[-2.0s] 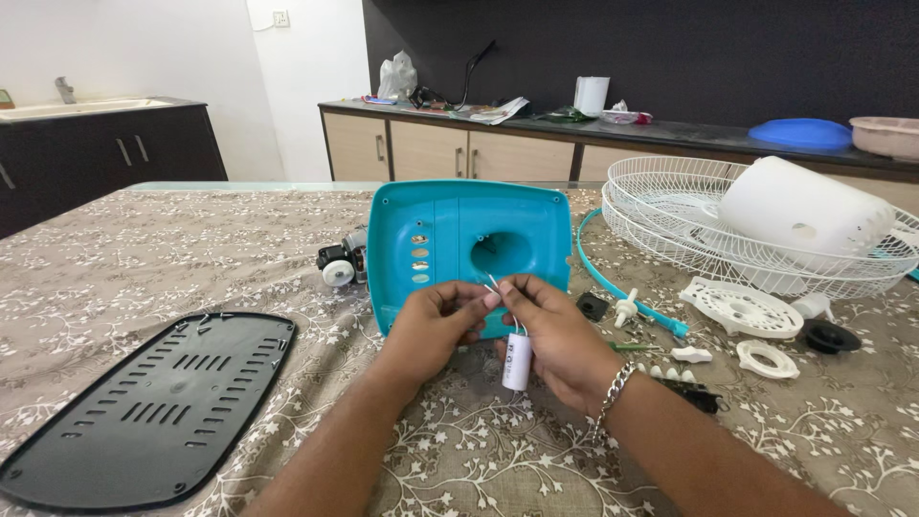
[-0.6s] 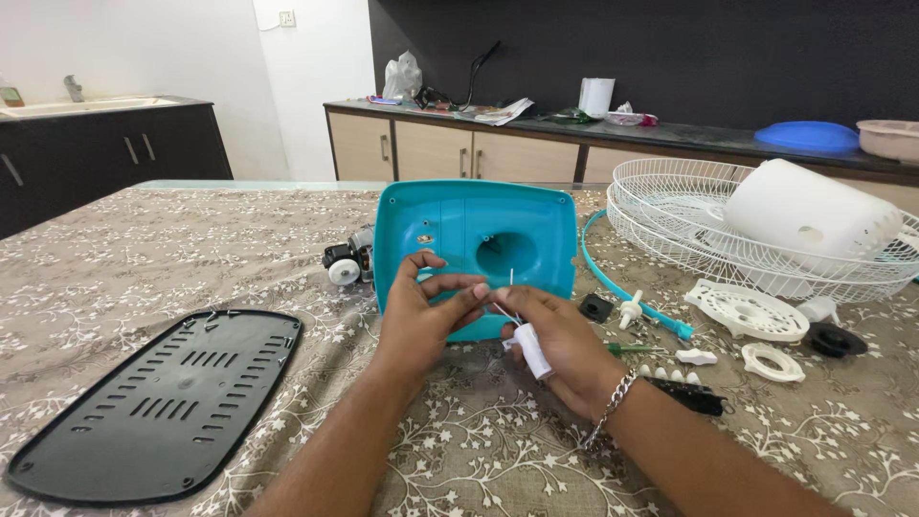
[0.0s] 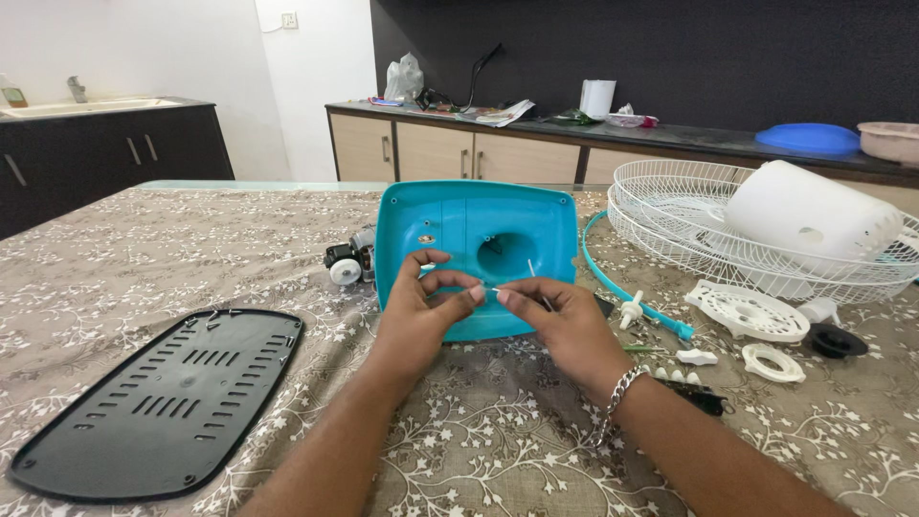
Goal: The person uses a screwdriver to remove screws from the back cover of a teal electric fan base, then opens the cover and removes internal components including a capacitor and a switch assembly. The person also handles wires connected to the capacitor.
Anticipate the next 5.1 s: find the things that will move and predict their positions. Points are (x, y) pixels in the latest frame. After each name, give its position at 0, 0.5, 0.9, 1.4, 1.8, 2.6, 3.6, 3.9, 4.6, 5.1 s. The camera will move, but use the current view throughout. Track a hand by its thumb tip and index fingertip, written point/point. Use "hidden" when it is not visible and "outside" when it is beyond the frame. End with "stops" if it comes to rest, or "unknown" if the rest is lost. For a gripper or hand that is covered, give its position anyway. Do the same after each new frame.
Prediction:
white cylindrical capacitor with wires: (541, 355) (551, 356) (559, 356) (546, 319) (561, 353) (553, 314) (549, 319) (552, 359) (546, 317) (552, 356)
left hand: (477, 292)/(450, 261) (478, 303)/(486, 327) (489, 315)/(483, 314) (482, 308)/(481, 331) (489, 305)/(484, 296) (491, 311)/(493, 329) (484, 315)/(484, 336) (483, 316)/(480, 315) (482, 311)/(485, 335) (480, 310)/(480, 317)
right hand: (504, 298)/(499, 298) (511, 316)/(506, 305) (508, 303)/(506, 318) (498, 326)/(499, 317) (514, 298)/(502, 310) (507, 320)/(510, 311) (504, 328)/(502, 317) (502, 303)/(495, 317) (503, 326)/(502, 317) (510, 307)/(502, 318)

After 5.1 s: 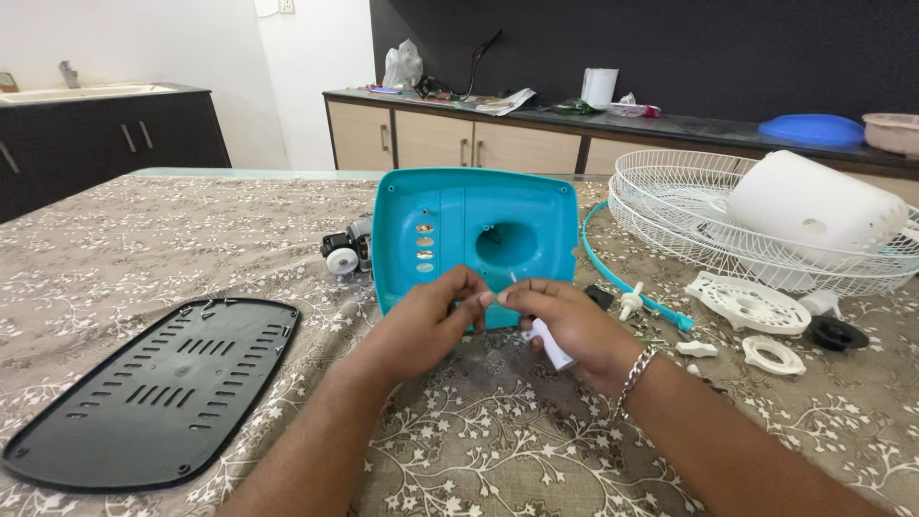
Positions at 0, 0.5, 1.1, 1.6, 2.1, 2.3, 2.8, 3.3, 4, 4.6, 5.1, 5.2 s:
white cylindrical capacitor with wires: (553, 345) (549, 304) (598, 293) (589, 282) (581, 272) (577, 268) (562, 276) (562, 280) (555, 307) (560, 306) hidden hidden
teal fan base with motor: (474, 248) (474, 248) (474, 248) (469, 233) (461, 230) (461, 202) (440, 217) (442, 225) (434, 248) stops
left hand: (480, 298)/(480, 305) (489, 297)/(488, 318) (308, 207)/(309, 225) (385, 238)/(316, 213) (359, 227)/(352, 190) (348, 209)/(326, 169) (498, 211)/(489, 198) (493, 239)/(491, 237) (489, 265)/(490, 257) (483, 270)/(489, 257) (490, 254)/(490, 248) (488, 257)/(490, 250)
right hand: (511, 295)/(502, 306) (506, 309)/(504, 307) (563, 221)/(586, 233) (533, 227)/(557, 239) (545, 201)/(541, 219) (546, 194)/(541, 213) (524, 203)/(535, 238) (527, 206)/(534, 240) (514, 236)/(528, 263) (519, 235)/(531, 262) (516, 235)/(527, 256) (516, 237)/(530, 254)

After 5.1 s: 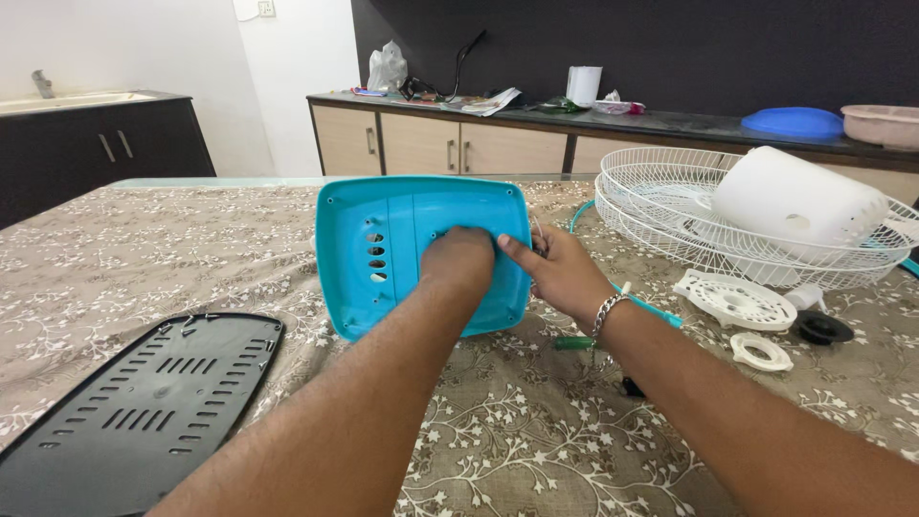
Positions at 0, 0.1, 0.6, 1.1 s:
right hand: (502, 239)/(513, 260) (502, 242)/(517, 258) (506, 251)/(524, 272) (500, 240)/(533, 253)

